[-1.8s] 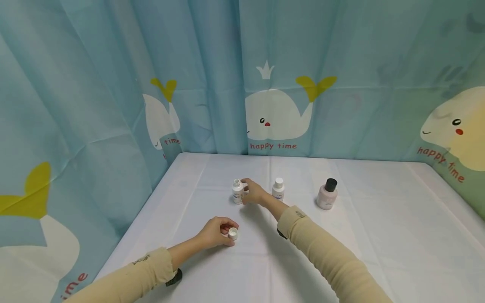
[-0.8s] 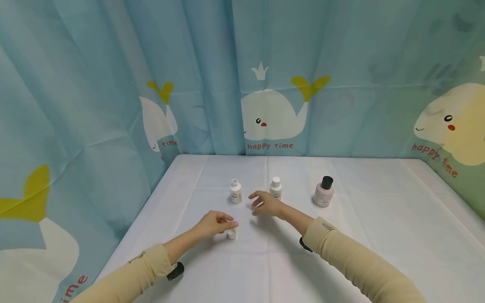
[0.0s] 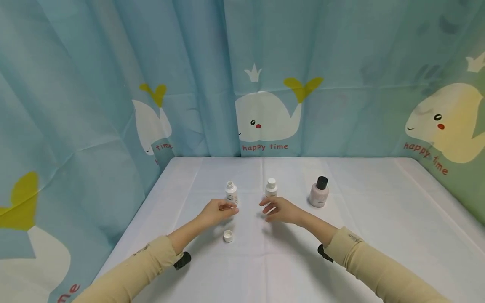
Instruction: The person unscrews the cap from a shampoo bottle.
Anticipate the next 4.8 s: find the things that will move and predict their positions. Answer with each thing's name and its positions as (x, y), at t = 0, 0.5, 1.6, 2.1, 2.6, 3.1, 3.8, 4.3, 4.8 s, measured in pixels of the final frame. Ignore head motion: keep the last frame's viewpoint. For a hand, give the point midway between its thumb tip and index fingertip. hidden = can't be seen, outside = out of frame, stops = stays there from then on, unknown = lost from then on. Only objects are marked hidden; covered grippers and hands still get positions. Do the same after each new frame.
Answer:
left hand: (237, 210) (249, 204) (265, 178) (271, 174) (275, 175) (277, 179) stops
right hand: (263, 214) (276, 215) (296, 210) (293, 197) (285, 191) (277, 189) (272, 191) stops

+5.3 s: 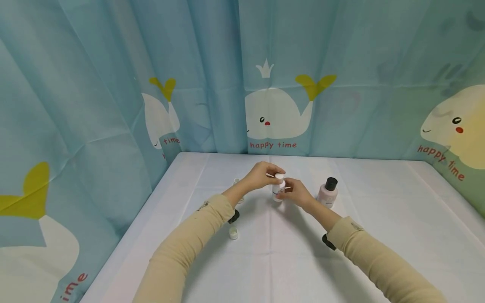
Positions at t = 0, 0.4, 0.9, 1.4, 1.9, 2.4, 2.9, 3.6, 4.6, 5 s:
white shampoo bottle: (279, 190) (280, 186) (287, 184) (291, 183) (294, 196) (293, 209) (293, 208) (296, 205) (296, 191) (295, 190)
white bottle cap: (280, 177) (280, 173) (283, 169) (283, 166) (284, 176) (288, 186) (287, 187) (288, 186) (286, 172) (284, 170)
left hand: (283, 178) (285, 174) (287, 170) (287, 167) (286, 176) (292, 185) (290, 186) (292, 185) (291, 177) (292, 168)
right hand: (277, 189) (279, 187) (284, 185) (289, 184) (290, 196) (290, 207) (288, 206) (291, 203) (288, 189) (288, 187)

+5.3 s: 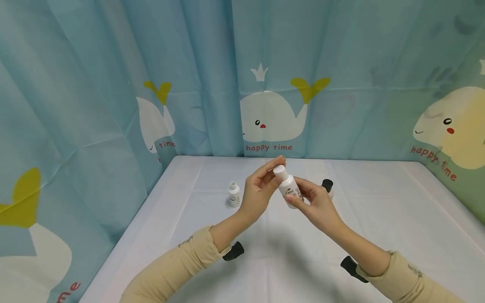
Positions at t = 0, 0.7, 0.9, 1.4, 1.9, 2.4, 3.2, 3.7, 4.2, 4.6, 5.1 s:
white shampoo bottle: (291, 192) (289, 194) (288, 196) (286, 198) (286, 199) (287, 202) (288, 202) stops
white bottle cap: (280, 173) (280, 176) (279, 177) (275, 178) (277, 178) (278, 184) stops
left hand: (283, 168) (280, 174) (280, 176) (277, 179) (279, 169) (281, 180) (281, 182) (284, 179) (281, 168) (282, 175) (285, 179)
right hand: (285, 189) (284, 191) (283, 193) (281, 195) (282, 196) (284, 200) (285, 200) stops

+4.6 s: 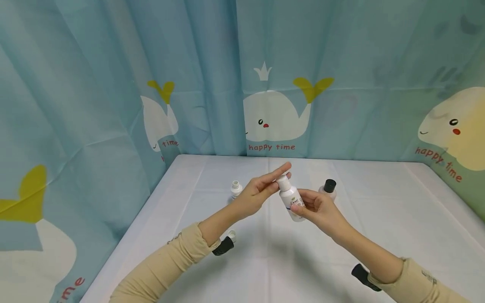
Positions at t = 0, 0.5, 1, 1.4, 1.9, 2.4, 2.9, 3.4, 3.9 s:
left hand: (285, 175) (288, 179) (285, 183) (286, 183) (281, 171) (285, 180) (285, 185) (283, 182) (280, 179)

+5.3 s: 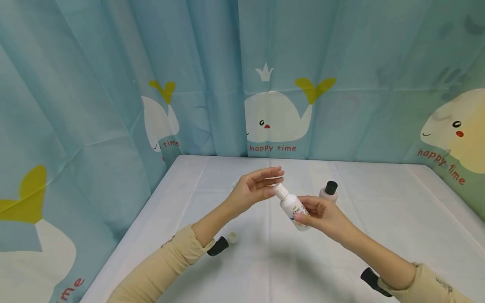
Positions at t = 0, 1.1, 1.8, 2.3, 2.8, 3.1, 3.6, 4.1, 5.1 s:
left hand: (280, 180) (281, 191) (282, 193) (281, 194) (283, 183) (281, 192) (281, 197) (280, 193) (276, 195)

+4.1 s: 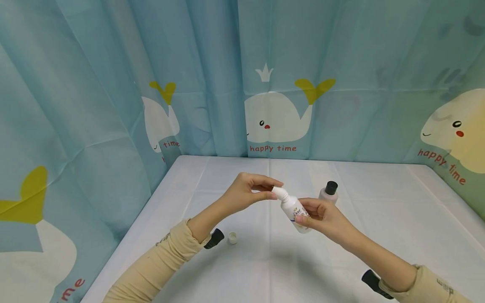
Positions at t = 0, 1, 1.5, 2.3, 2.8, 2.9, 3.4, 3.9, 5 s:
white shampoo bottle: (296, 214) (297, 213) (297, 213) (298, 213) (299, 216) (299, 216) (300, 215) (299, 216) (287, 198)
white bottle cap: (280, 193) (275, 195) (272, 199) (269, 209) (272, 219) (274, 222) (275, 229) (278, 232) (287, 242)
left hand: (280, 193) (276, 195) (275, 198) (272, 213) (276, 225) (276, 226) (277, 234) (280, 236) (289, 245)
right hand: (293, 212) (294, 213) (294, 213) (295, 213) (296, 216) (296, 216) (297, 219) (296, 218) (285, 199)

